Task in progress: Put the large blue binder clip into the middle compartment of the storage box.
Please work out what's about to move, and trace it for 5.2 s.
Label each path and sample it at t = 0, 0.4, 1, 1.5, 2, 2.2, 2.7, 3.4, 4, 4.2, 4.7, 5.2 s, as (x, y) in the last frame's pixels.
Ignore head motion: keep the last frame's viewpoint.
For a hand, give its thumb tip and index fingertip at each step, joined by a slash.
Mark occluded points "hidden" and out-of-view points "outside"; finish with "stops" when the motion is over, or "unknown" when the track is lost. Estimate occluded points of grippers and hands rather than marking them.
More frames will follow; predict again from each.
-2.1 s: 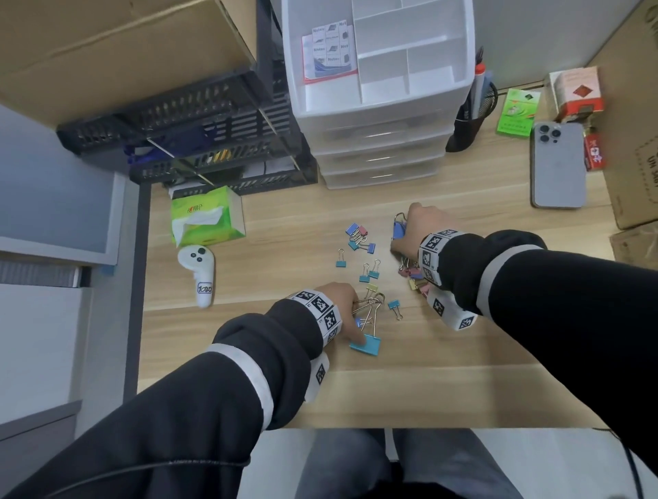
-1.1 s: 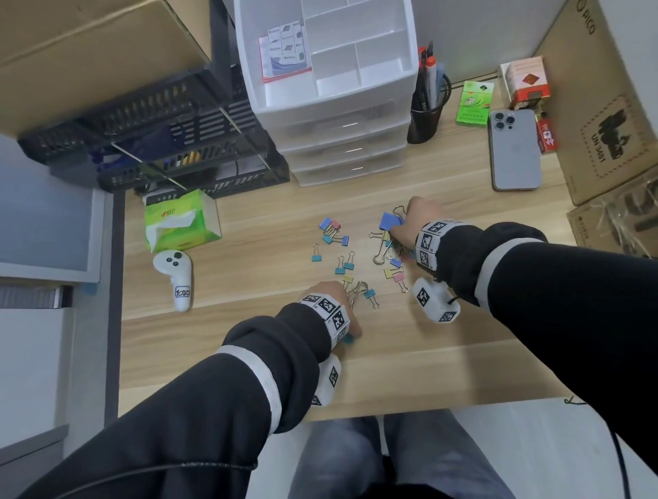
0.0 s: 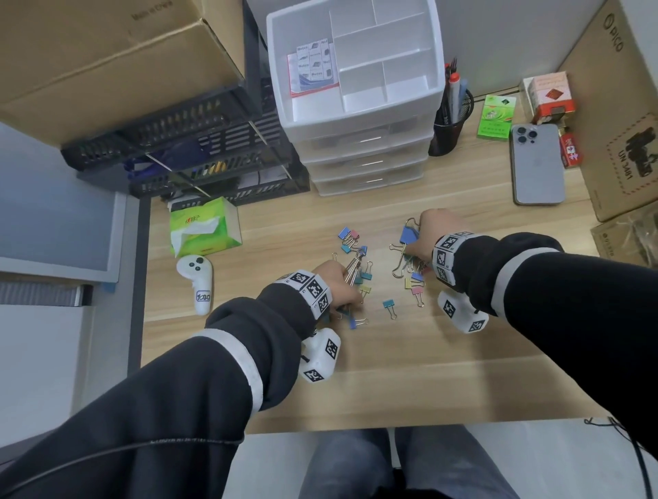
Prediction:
large blue binder clips: (409, 236) (396, 240) (362, 168) (353, 193) (353, 197) (351, 195) (350, 195) (352, 137) outside outside (394, 22) (393, 28)
large teal binder clips: (344, 305) (331, 277) (312, 201) (293, 191) (294, 183) (290, 183) (290, 174) (293, 111) (289, 63) (292, 68) (302, 83) (304, 86)
left hand: (361, 303)/(351, 295) (345, 269)/(341, 265) (344, 175)/(328, 190) (327, 178)/(305, 172) (326, 159)/(311, 168) (324, 159)/(308, 169) (328, 139)/(314, 161) (340, 72)/(313, 102) (315, 38)/(304, 41) (313, 47)/(301, 43) (320, 65)/(314, 59) (324, 73)/(314, 70)
right hand: (406, 250)/(425, 241) (400, 246)/(408, 241) (365, 169)/(372, 190) (324, 182)/(337, 166) (319, 182)/(338, 177) (316, 180)/(336, 173) (316, 165)/(324, 170) (333, 125)/(342, 119) outside outside (392, 19)/(399, 10) (407, 40)/(407, 26)

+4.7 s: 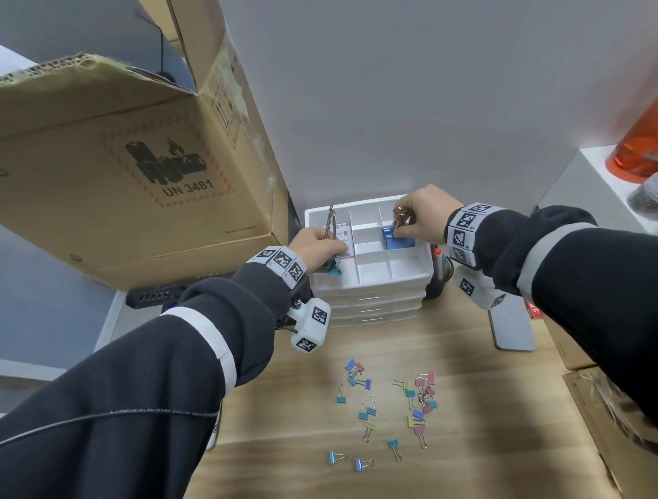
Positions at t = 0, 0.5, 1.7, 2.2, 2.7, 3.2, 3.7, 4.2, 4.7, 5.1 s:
large teal binder clips: (332, 266) (334, 271) (353, 249) (371, 236) (368, 240) (375, 245) (369, 242) stops
left hand: (344, 253)/(340, 248) (348, 260)/(340, 257) (363, 259)/(354, 245) (356, 234)/(357, 222) (364, 245)/(367, 235) (366, 245)/(364, 243) (366, 250)/(358, 235) (340, 259)/(340, 243) (342, 261)/(342, 248) (338, 264)/(339, 255)
right hand: (395, 230)/(400, 224) (406, 242)/(405, 233) (361, 220)/(362, 216) (368, 214)/(365, 209) (364, 223)/(365, 224) (365, 236)/(361, 225) (409, 254)/(397, 235) (399, 232)/(402, 236) (399, 213)/(401, 216) (399, 226)/(400, 226)

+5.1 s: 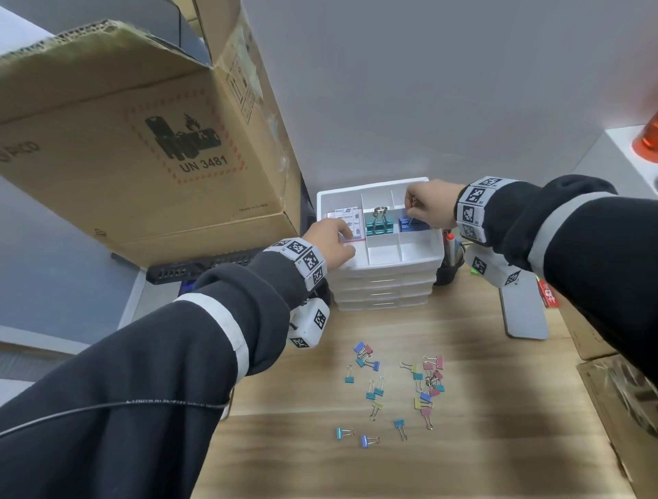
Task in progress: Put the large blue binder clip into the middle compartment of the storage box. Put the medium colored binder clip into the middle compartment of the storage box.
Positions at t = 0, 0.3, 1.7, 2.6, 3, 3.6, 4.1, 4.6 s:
left hand: (349, 245)/(350, 237) (343, 256)/(344, 252) (341, 444)/(338, 427) (346, 377)/(349, 373) (351, 379)/(351, 377) (364, 389)/(358, 391) (345, 385)/(345, 383) (335, 380)/(333, 390)
right hand: (410, 208)/(412, 209) (410, 222)/(411, 210) (434, 391)/(430, 380) (450, 405)/(449, 400) (461, 401)/(451, 396) (421, 379)/(420, 386) (388, 387)/(372, 384) (375, 389)/(380, 385)

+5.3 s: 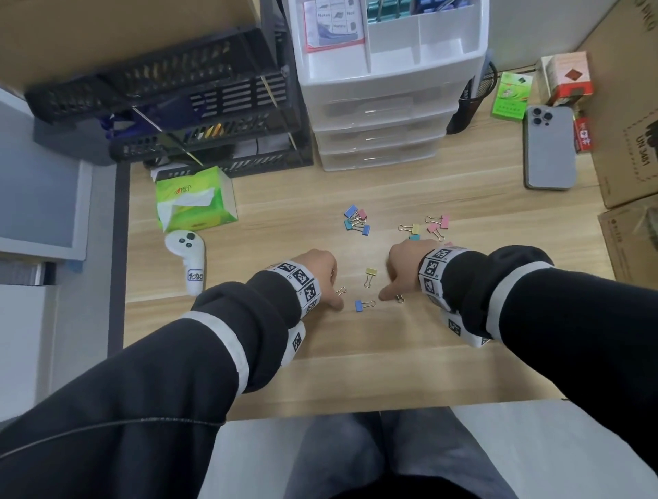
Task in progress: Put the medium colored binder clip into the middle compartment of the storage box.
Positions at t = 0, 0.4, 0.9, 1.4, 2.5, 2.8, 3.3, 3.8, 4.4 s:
left hand: (343, 307)/(325, 292) (335, 286)/(326, 284) (338, 230)/(339, 241) (349, 233)/(342, 220) (380, 181)/(376, 194) (402, 175)/(404, 182) (412, 151)/(431, 151) (296, 61)/(298, 57) (307, 33)/(300, 17)
right hand: (379, 295)/(406, 286) (379, 265)/(396, 271) (412, 213)/(408, 214) (408, 247)/(427, 244) (411, 197)/(409, 204) (402, 163)/(393, 178) (413, 156)/(409, 162) (375, 38)/(383, 54) outside

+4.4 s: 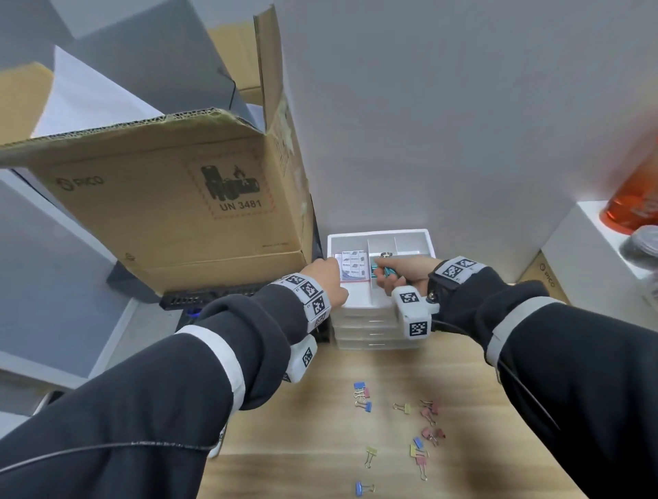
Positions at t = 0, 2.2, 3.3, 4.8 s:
bunch of pink binder clips: (431, 423) (431, 423) (429, 423) (431, 410)
left hand: (337, 287)/(333, 277) (335, 287)/(334, 286) (392, 459)/(398, 450) (393, 402)/(402, 407)
right hand: (375, 260)/(381, 272) (398, 226)/(400, 228) (445, 442)/(435, 438) (426, 449)/(450, 441)

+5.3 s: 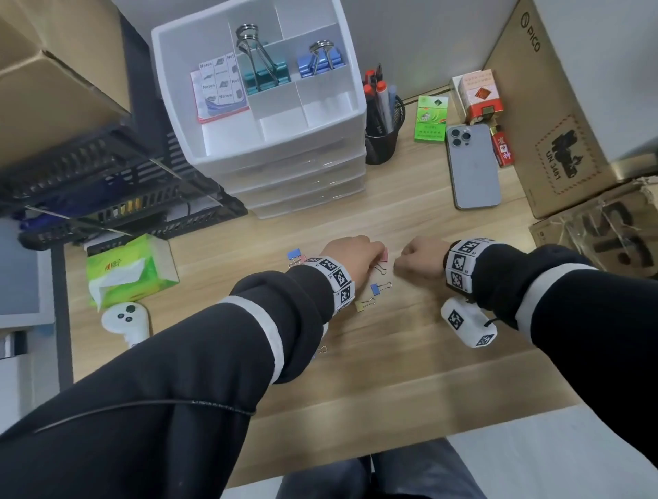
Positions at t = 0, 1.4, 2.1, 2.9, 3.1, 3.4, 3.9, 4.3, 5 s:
bunch of pink binder clips: (383, 256) (335, 255) (345, 263) (359, 265) (345, 269) (333, 258) (336, 238) (354, 103) hidden
left hand: (367, 266)/(375, 261) (276, 234)/(287, 234) (290, 263)/(290, 257) (314, 267)/(304, 269) (322, 251)/(316, 250) (325, 259)/(329, 246) (282, 196)/(299, 192) (173, 100)/(181, 107) (182, 69)/(172, 74)
right hand: (397, 266)/(411, 270) (330, 249)/(337, 247) (332, 240)/(338, 260) (350, 242)/(348, 258) (334, 249)/(330, 264) (326, 252)/(316, 250) (316, 213)/(317, 232) (334, 93)/(344, 102) outside

